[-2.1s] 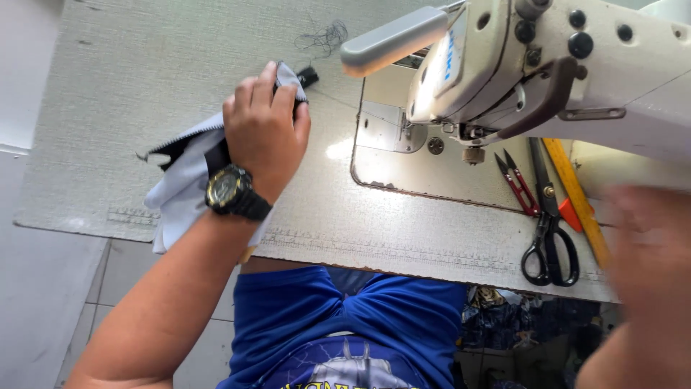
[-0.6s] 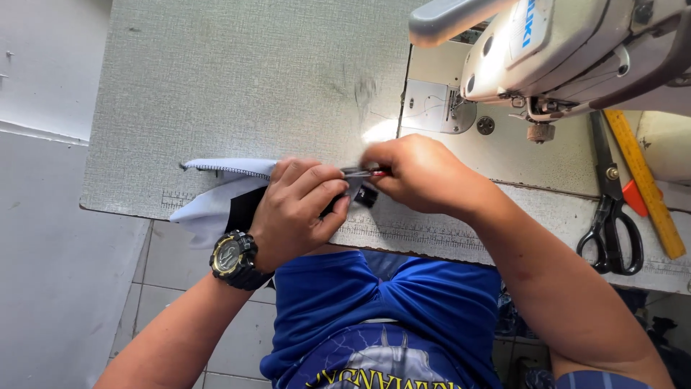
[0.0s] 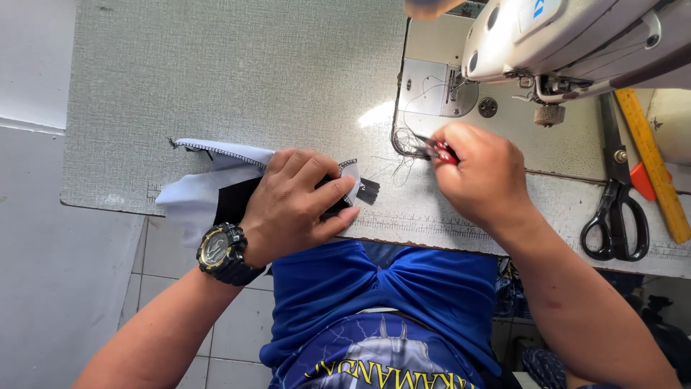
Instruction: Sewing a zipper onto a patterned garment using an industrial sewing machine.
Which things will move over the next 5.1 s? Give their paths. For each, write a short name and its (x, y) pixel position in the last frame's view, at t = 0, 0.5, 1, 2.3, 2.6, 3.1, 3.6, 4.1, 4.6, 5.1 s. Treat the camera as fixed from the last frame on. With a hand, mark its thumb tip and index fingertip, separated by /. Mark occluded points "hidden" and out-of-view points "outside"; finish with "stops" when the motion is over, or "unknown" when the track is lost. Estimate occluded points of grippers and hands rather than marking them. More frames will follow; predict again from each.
pale patterned garment with black zipper: (232, 189) (230, 188) (230, 184) (232, 185) (231, 185) (231, 186) (231, 186) (231, 186) (234, 187) (368, 234)
red thread snips: (438, 151) (408, 182) (378, 186) (384, 199) (386, 207) (384, 211) (377, 210) (370, 205) (496, 173) (533, 173)
left hand: (353, 206)/(352, 183) (349, 204)/(348, 183) (350, 201)/(346, 183) (350, 198)/(330, 197) (349, 207)/(332, 195) (344, 205)/(332, 193) (342, 201)/(331, 194) (340, 200)/(330, 192) (343, 212)/(338, 186) (362, 244)/(366, 225)
right hand: (439, 153)/(435, 148) (416, 186)/(413, 173) (387, 187)/(385, 180) (385, 201)/(383, 190) (383, 213)/(385, 198) (386, 213)/(383, 206) (383, 208)/(380, 204) (378, 204)/(375, 203) (483, 184)/(505, 159) (379, 257)/(363, 242)

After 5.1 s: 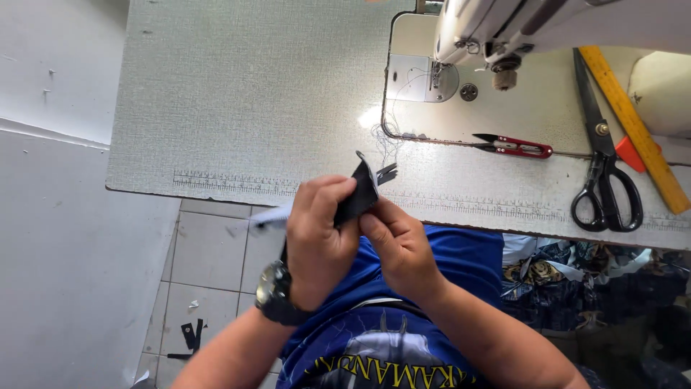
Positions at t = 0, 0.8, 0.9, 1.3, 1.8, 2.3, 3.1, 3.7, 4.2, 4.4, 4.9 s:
pale patterned garment with black zipper: (356, 197) (369, 294) (361, 294) (341, 281) (340, 273) (339, 283) (353, 291) (358, 291) (357, 287) (355, 286) (360, 295)
left hand: (350, 203)/(351, 183) (348, 269)/(351, 273) (337, 272)/(340, 278) (331, 284)/(326, 282) (340, 285)/(339, 282) (332, 283)/(339, 292) (326, 294)/(330, 307) (338, 301)/(336, 306) (339, 302)/(338, 303) (344, 308)/(336, 289) (330, 333)/(327, 300)
right hand: (368, 219)/(355, 210) (377, 292)/(378, 288) (377, 295)/(374, 286) (358, 302)/(370, 278) (345, 309)/(338, 303) (348, 299)/(345, 277) (355, 325)/(335, 315) (361, 336)/(341, 321) (363, 313)/(363, 297) (358, 313)/(355, 306) (375, 324)/(372, 326)

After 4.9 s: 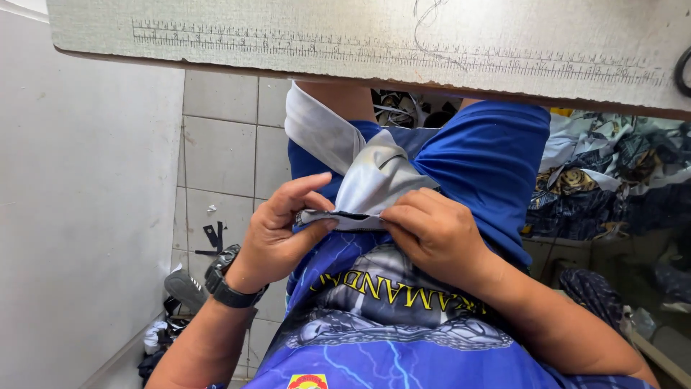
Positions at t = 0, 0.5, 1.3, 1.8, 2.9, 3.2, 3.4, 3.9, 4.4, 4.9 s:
pale patterned garment with black zipper: (369, 182) (368, 182) (108, 193) outside outside outside outside outside stops
left hand: (333, 222)/(329, 186) (320, 228)/(327, 217) outside/(42, 114) outside outside outside outside outside outside (400, 20)/(397, 2)
right hand: (386, 215)/(382, 216) (386, 219)/(380, 206) (291, 95)/(320, 95) outside outside outside outside outside outside outside

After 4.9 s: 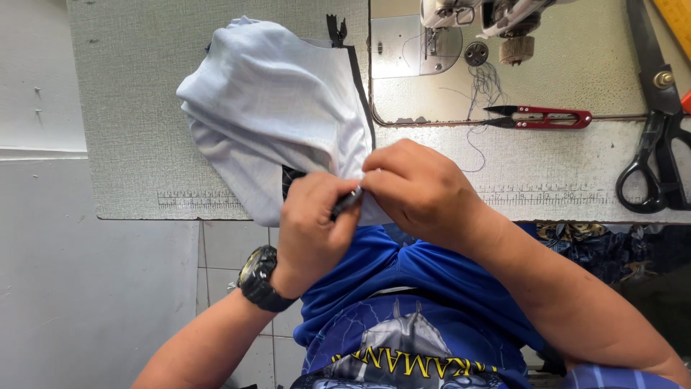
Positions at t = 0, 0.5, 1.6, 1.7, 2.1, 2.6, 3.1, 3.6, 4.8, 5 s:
pale patterned garment with black zipper: (281, 110) (287, 150) (319, 154) (319, 153) (316, 157) (324, 154) (322, 146) (317, 150) (297, 123) (295, 124)
left hand: (365, 197)/(360, 187) (354, 132)/(334, 81) (325, 85)/(321, 81) (323, 85)/(320, 80) (331, 82)/(324, 75) (328, 77)/(318, 72) (303, 67)/(292, 59) (302, 68)/(289, 59) (400, 169)/(403, 160) (398, 170)/(401, 161)
right hand: (368, 179)/(359, 183) (405, 189)/(405, 199) (412, 185)/(414, 194) (411, 184)/(414, 193) (430, 182)/(423, 178) (419, 198)/(415, 188) (399, 205)/(404, 184) (362, 274)/(362, 262) (413, 181)/(421, 166) (412, 179)/(417, 166)

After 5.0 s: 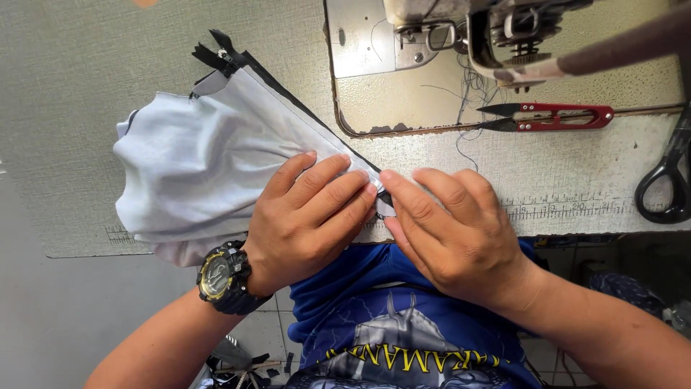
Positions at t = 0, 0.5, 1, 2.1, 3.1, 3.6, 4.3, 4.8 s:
pale patterned garment with black zipper: (232, 162) (234, 168) (264, 170) (263, 172) (240, 191) (259, 187) (292, 138) (295, 138)
left hand: (369, 207)/(372, 193) (296, 116)/(257, 71) (261, 76)/(239, 75) (238, 80)/(234, 90) (360, 194)/(291, 115) (382, 202)/(330, 115) (413, 154)/(390, 41) (416, 163)/(392, 46)
right hand: (386, 215)/(392, 198) (376, 220)/(401, 219) (381, 220)/(398, 215) (378, 222)/(402, 218) (396, 228)/(406, 197) (395, 110)/(362, 50) (429, 36)/(455, 11) (463, 13)/(466, 28)

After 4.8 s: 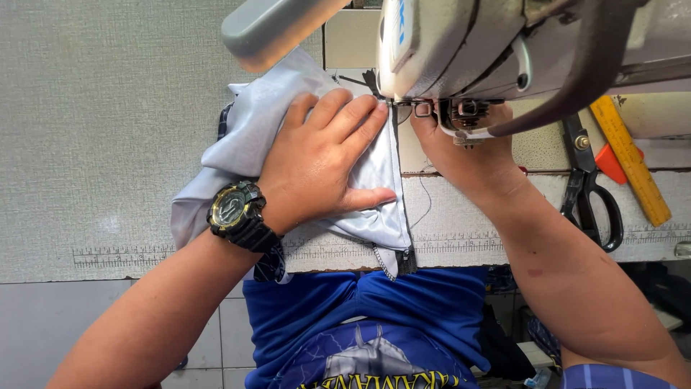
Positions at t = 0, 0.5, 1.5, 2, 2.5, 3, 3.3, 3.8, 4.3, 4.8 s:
pale patterned garment with black zipper: (297, 171) (299, 164) (291, 165) (288, 156) (290, 158) (283, 131) (300, 130) (305, 126) (306, 122) (307, 127)
left hand: (395, 198)/(381, 108) (396, 200)/(381, 109) (387, 191)/(376, 98) (393, 185)/(383, 132) (388, 183)/(375, 133) (384, 144)/(381, 119) (392, 226)/(387, 187) (378, 166)/(381, 165) (379, 172)/(384, 166) (384, 192)/(386, 191)
right hand: (430, 92)/(432, 103) (430, 94)/(431, 94) (433, 91)/(435, 100) (395, 191)/(391, 178) (396, 188)/(392, 175) (413, 173)/(410, 152) (452, 193)/(453, 171) (412, 160)/(415, 148) (408, 162)/(405, 162) (420, 174)/(413, 180)

